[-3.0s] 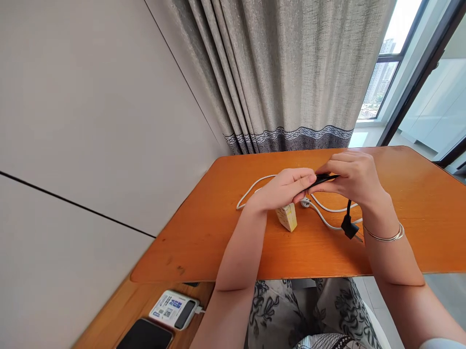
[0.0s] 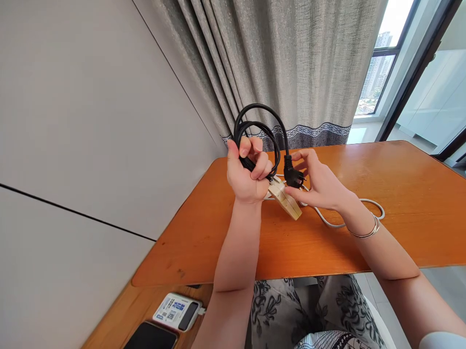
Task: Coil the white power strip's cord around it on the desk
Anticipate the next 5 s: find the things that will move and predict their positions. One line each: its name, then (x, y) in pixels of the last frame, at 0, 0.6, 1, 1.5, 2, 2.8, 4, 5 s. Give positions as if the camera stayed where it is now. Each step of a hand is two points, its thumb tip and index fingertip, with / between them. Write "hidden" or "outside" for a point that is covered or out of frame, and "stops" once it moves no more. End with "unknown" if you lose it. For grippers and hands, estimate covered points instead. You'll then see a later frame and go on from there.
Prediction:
yellow power strip with black cord: (285, 199) (288, 214) (297, 212) (293, 216) (288, 211) (282, 223) (311, 137) (297, 150)
left hand: (219, 128)/(247, 153) (251, 137)/(262, 161) (271, 142)/(276, 167) (279, 137)/(288, 157) (250, 127)/(261, 156) (218, 134)/(232, 154) (261, 132)/(266, 155) (298, 151)/(290, 149)
right hand: (284, 189)/(289, 162) (305, 151)/(292, 150) (320, 131)/(308, 158) (323, 133)/(312, 159) (296, 165)/(295, 140) (275, 196)/(268, 189) (309, 147)/(302, 145) (296, 166)/(292, 154)

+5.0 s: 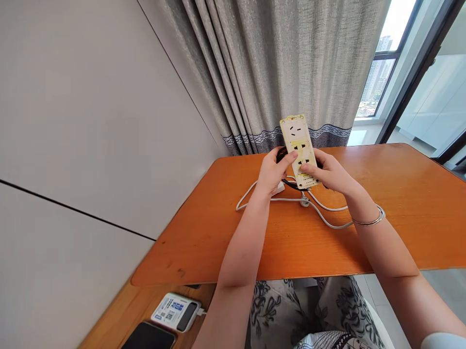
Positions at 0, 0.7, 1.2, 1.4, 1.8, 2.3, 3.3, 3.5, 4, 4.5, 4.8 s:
yellow power strip with black cord: (299, 151) (292, 147) (290, 147) (292, 145) (297, 142) (368, 159) (377, 159) (377, 157) (381, 160) stops
left hand: (301, 151)/(292, 150) (290, 150)/(283, 149) (291, 143)/(282, 148) (290, 144)/(282, 148) (290, 148)/(285, 144) (295, 154)/(292, 146) (300, 160)/(298, 152) (300, 159)/(298, 152) (300, 160)/(299, 154) (289, 162)/(288, 156) (283, 173)/(281, 170)
right hand: (298, 166)/(294, 155) (301, 165)/(296, 158) (302, 164)/(298, 154) (302, 161)/(298, 151) (309, 154)/(304, 151) (373, 163)/(375, 164) (383, 162)/(382, 160) (370, 168)/(374, 168) (375, 172)/(374, 173) (323, 186)/(319, 182) (298, 195)/(299, 196)

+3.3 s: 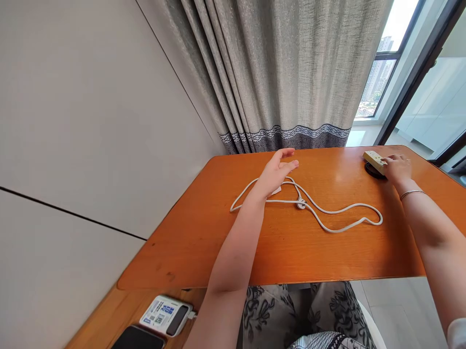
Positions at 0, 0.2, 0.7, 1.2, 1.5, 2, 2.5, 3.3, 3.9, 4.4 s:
white power strip with white cord: (275, 190) (275, 190) (275, 190) (275, 190) (275, 190) (269, 191) (271, 183) (268, 179) (272, 209) (281, 219)
left hand: (298, 162)/(295, 153) (297, 161)/(296, 153) (298, 162)/(297, 155) (285, 163)/(285, 158) (279, 174)/(278, 171) (284, 186)/(283, 181) (283, 158)/(275, 159) (230, 125)/(249, 141) (294, 153)/(295, 165) (311, 167)/(298, 183)
right hand: (382, 165)/(380, 162) (369, 170)/(372, 170) (374, 174)/(372, 175) (320, 188)/(317, 184) (295, 197)/(296, 198) (293, 191)/(291, 184) (313, 155)/(315, 162) (309, 164)/(309, 161) (292, 175)/(290, 169) (296, 176)/(307, 167)

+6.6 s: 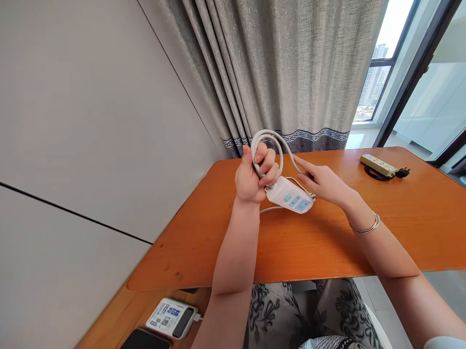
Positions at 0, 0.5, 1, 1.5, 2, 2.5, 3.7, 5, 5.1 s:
white power strip with white cord: (290, 195) (286, 192) (285, 204) (290, 209) (299, 226) (298, 226) (302, 220) (305, 232) (307, 230)
left hand: (243, 133)/(256, 161) (252, 138)/(273, 158) (302, 162)/(310, 156) (305, 165)/(302, 185) (287, 148)/(290, 185) (293, 145)/(293, 183) (277, 138)/(280, 171) (301, 151)/(305, 180) (300, 150)/(301, 181)
right hand: (299, 175)/(290, 156) (298, 189)/(287, 177) (301, 199)/(295, 193) (316, 171)/(317, 169) (312, 162)/(306, 167) (305, 165)/(313, 174) (318, 152)/(309, 167) (330, 140)/(315, 170) (330, 140)/(316, 171)

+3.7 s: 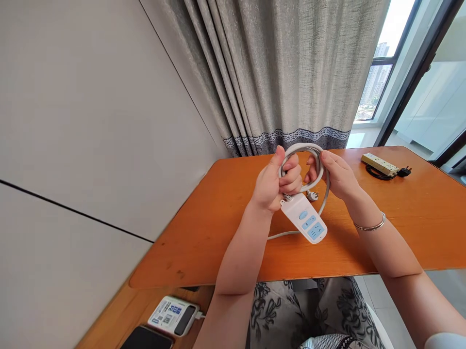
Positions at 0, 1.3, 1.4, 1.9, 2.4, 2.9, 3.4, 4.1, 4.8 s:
white power strip with white cord: (304, 218) (308, 230) (310, 229) (308, 206) (292, 202) (283, 186) (276, 189) (281, 201) (306, 221)
left hand: (280, 136)/(283, 169) (304, 149)/(308, 179) (303, 148)/(304, 180) (260, 135)/(279, 165) (233, 143)/(271, 150) (262, 149)/(280, 129) (299, 163)/(291, 133) (297, 153)/(301, 164) (299, 150)/(301, 179)
right hand: (322, 150)/(311, 166) (333, 138)/(318, 169) (333, 138)/(318, 170) (301, 159)/(290, 167) (291, 181)/(290, 167) (299, 181)/(287, 175) (296, 202)/(288, 187) (318, 161)/(313, 160) (326, 154)/(305, 158)

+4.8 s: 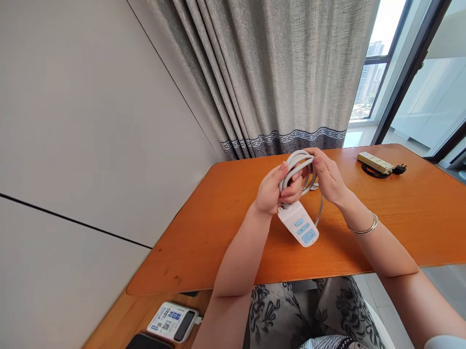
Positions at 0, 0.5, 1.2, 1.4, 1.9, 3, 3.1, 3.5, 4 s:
white power strip with white cord: (299, 223) (297, 226) (286, 200) (278, 198) (261, 185) (291, 221) (295, 224) (298, 225) (300, 226)
left hand: (289, 153)/(292, 182) (288, 150)/(292, 183) (206, 136)/(243, 167) (186, 140)/(222, 165) (156, 139)/(212, 152) (286, 162)/(292, 186) (286, 157)/(291, 186) (289, 166)/(292, 184) (305, 164)/(292, 183)
right hand: (316, 156)/(298, 160) (313, 157)/(310, 173) (282, 182)/(277, 177) (280, 189)/(282, 192) (294, 172)/(288, 167) (314, 157)/(302, 150) (314, 156)/(298, 149) (311, 152)/(304, 167) (314, 148)/(309, 169)

